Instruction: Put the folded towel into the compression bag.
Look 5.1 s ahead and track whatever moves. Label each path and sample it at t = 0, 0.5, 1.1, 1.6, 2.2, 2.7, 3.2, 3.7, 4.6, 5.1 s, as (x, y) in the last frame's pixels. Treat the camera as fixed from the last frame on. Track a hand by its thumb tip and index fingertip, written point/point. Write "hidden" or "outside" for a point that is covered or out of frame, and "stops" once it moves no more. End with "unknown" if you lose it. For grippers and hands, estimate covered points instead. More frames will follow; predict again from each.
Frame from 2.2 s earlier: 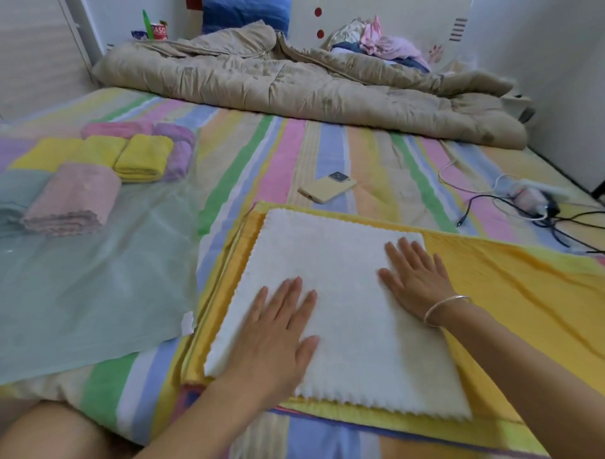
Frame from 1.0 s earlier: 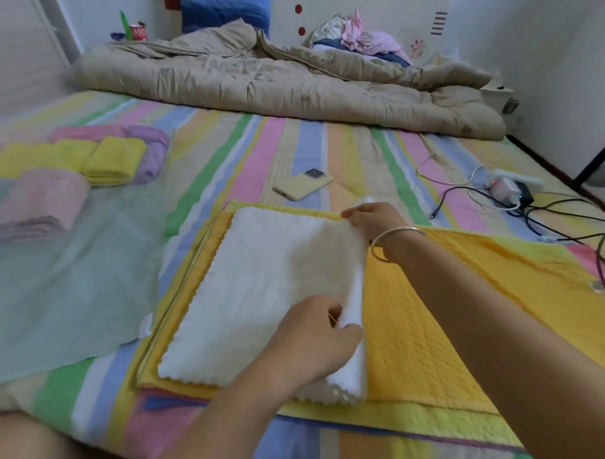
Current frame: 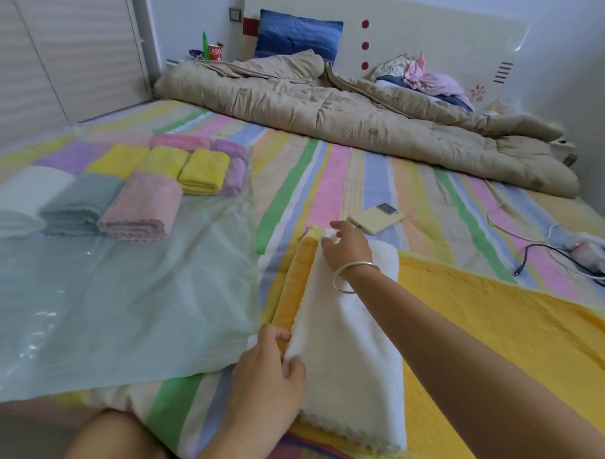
white towel with scalloped edge: (348, 336) (359, 327) (364, 331) (369, 334) (377, 390) (385, 385) (385, 346) (368, 327) outside outside
clear plastic compression bag: (123, 260) (123, 260) (123, 260) (123, 260) (123, 260) (123, 260) (123, 260) (123, 260) (123, 260) (113, 251)
left hand: (294, 342)/(290, 327) (358, 332)/(346, 284) (344, 368)/(353, 372) (334, 410)/(342, 362) (338, 374)/(325, 386) outside/(382, 397) (367, 313)/(348, 317) (340, 290)/(313, 302) outside/(166, 378) outside
right hand: (325, 234)/(332, 221) (347, 283)/(352, 255) (398, 398)/(382, 361) (420, 395)/(398, 366) (419, 391)/(413, 421) (426, 385)/(429, 394) (421, 344)/(419, 331) (395, 301)/(409, 328) (179, 381)/(192, 342) (165, 354)/(174, 347)

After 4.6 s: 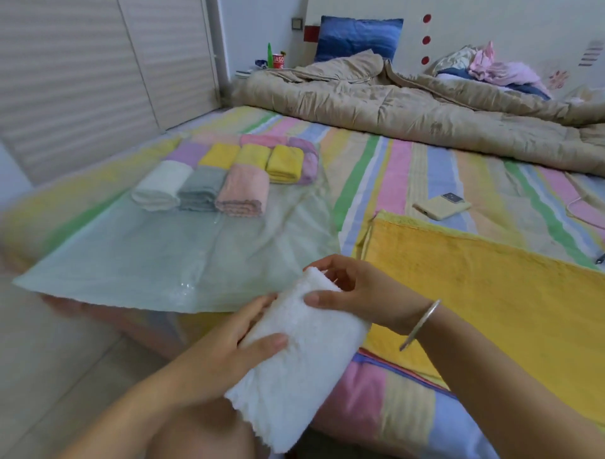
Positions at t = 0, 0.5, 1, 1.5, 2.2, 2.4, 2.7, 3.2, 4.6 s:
white towel with scalloped edge: (298, 358) (191, 383) (251, 273) (297, 208) (289, 194) (287, 190) (286, 190) (281, 190) (281, 190)
orange textured towel: (506, 312) (506, 312) (506, 312) (506, 312) (506, 312) (506, 312) (506, 312) (506, 312) (423, 303)
clear plastic compression bag: (213, 227) (215, 227) (201, 222) (202, 184) (216, 207) (223, 206) (221, 206) (291, 227) (291, 227)
left hand: (293, 335)/(294, 295) (178, 360)/(208, 332) (231, 260)/(240, 245) (282, 190)/(288, 179) (297, 218)/(293, 210) (295, 217)/(296, 206) (303, 229)/(295, 215) (423, 327)/(417, 304) (459, 296)/(457, 319)
right hand: (305, 296)/(305, 277) (274, 294)/(278, 291) (282, 242)/(284, 249) (283, 229)/(277, 219) (325, 223)/(326, 217) (327, 225)/(329, 219) (331, 229)/(335, 222) (501, 321)/(495, 314) outside/(581, 356)

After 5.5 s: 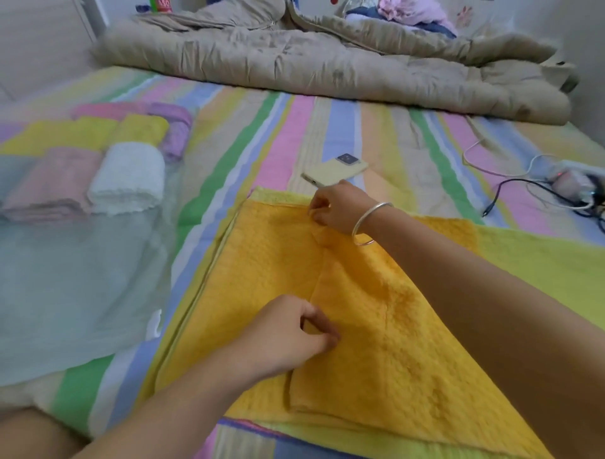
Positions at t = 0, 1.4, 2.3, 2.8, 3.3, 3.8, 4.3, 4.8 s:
orange textured towel: (359, 322) (336, 295) (321, 283) (307, 284) (304, 292) (307, 305) (311, 297) (305, 302)
left hand: (339, 335)/(339, 335) (289, 344)/(290, 305) (430, 420)/(443, 401) (411, 347)/(437, 363) (326, 316)/(329, 335) (326, 318)/(326, 335) (259, 315)/(251, 284) (190, 319)/(211, 288)
right hand: (315, 212)/(310, 210) (336, 275)/(349, 243) (511, 404)/(491, 400) (456, 386)/(441, 354) (369, 236)/(348, 226) (347, 196)/(334, 194) (309, 170)/(305, 169) (254, 190)/(254, 186)

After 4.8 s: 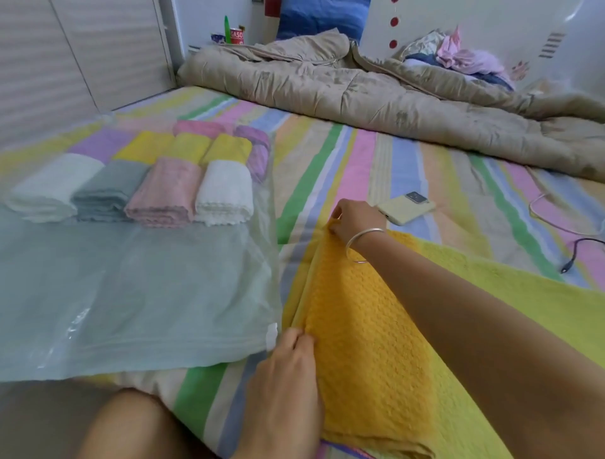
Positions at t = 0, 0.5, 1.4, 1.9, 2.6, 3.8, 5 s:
orange textured towel: (364, 331) (364, 325) (372, 318) (380, 331) (379, 330) (383, 346) (370, 292)
left hand: (305, 337)/(320, 309) (324, 379)/(326, 373) (401, 440)/(391, 374) (305, 402)/(342, 370) (310, 363)/(327, 358) (333, 343)/(317, 313) (342, 252)/(326, 260)
right hand: (339, 218)/(338, 214) (354, 307)/(357, 265) (426, 401)/(406, 368) (412, 441)/(412, 403) (434, 416)/(421, 394) (427, 362)/(436, 386) (421, 272)/(428, 273)

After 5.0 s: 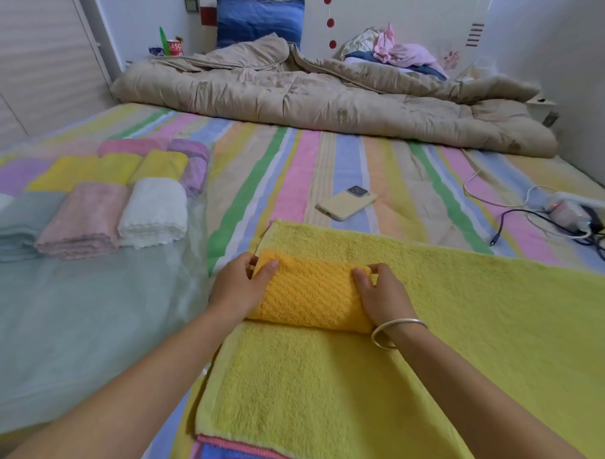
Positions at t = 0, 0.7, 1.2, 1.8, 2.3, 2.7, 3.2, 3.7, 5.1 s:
orange textured towel: (310, 292) (308, 294) (30, 400) outside outside outside outside outside (36, 261)
clear plastic compression bag: (80, 274) (80, 274) (80, 274) (60, 269) (29, 286) (20, 283) outside outside (121, 225)
left hand: (276, 257)/(264, 267) (338, 293)/(335, 277) (2, 328)/(55, 278) outside outside outside outside outside (18, 224)/outside
right hand: (356, 266)/(366, 265) (342, 271)/(352, 265) (150, 251)/(158, 255) (70, 322)/(73, 319) (24, 351)/(30, 346) outside/(19, 344) outside outside (189, 202)/(204, 181)

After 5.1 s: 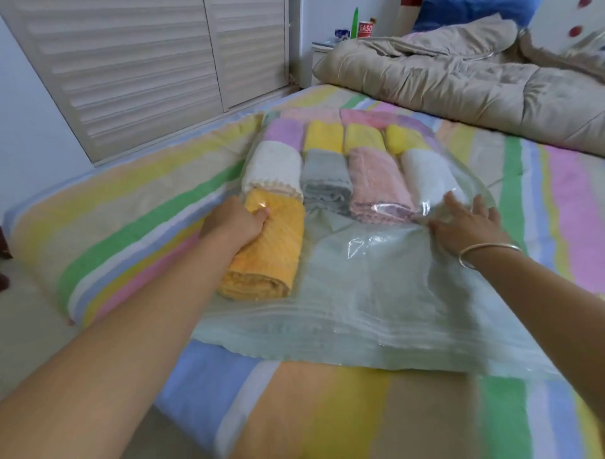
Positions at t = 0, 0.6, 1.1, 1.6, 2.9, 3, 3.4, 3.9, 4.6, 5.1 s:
orange textured towel: (267, 244) (251, 252) (249, 241) (249, 224) hidden hidden hidden hidden hidden hidden
clear plastic compression bag: (359, 232) (367, 258) (359, 244) (350, 246) outside stops
left hand: (268, 204)/(234, 197) (260, 373)/(229, 272) (198, 309)/(193, 245) (191, 318)/(192, 248) unknown
right hand: (428, 219)/(445, 195) (306, 400)/(301, 398) (247, 295)/(259, 234) (243, 270)/(246, 215) unknown

